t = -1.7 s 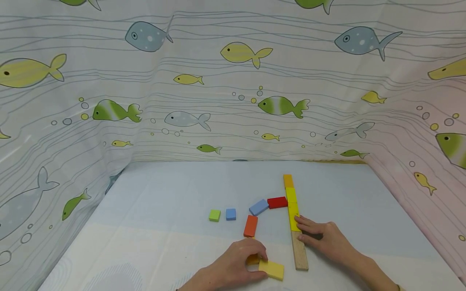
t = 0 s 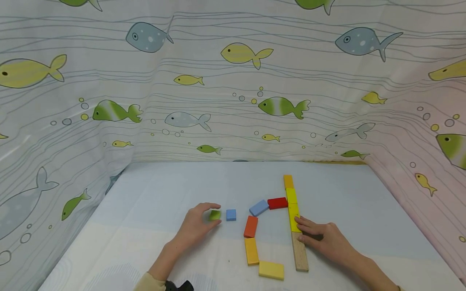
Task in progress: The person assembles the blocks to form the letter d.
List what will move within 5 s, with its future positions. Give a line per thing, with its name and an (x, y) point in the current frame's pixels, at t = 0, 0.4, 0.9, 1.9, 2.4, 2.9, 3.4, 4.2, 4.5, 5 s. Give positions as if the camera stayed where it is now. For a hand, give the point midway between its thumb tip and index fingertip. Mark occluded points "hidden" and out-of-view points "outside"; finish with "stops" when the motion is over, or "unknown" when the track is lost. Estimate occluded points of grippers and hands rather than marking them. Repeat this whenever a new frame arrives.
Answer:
small green square block: (216, 215) (215, 216) (213, 216) (248, 234) (281, 261) (291, 273) stops
left hand: (216, 216) (213, 217) (210, 218) (246, 238) (280, 265) (289, 279) (288, 281) (288, 280) (288, 280) (278, 256)

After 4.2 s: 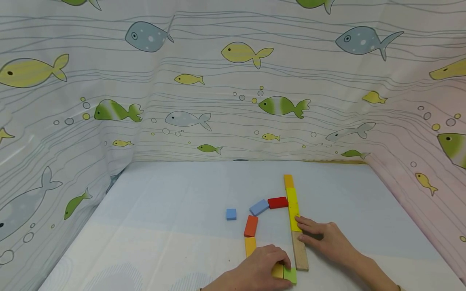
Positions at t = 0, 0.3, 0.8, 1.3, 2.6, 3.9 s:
small blue square block: (231, 214) (231, 214) (231, 214) (231, 214) (231, 214) (290, 256)
left hand: (288, 280) (288, 280) (278, 255) (236, 216) (226, 216) (287, 258)

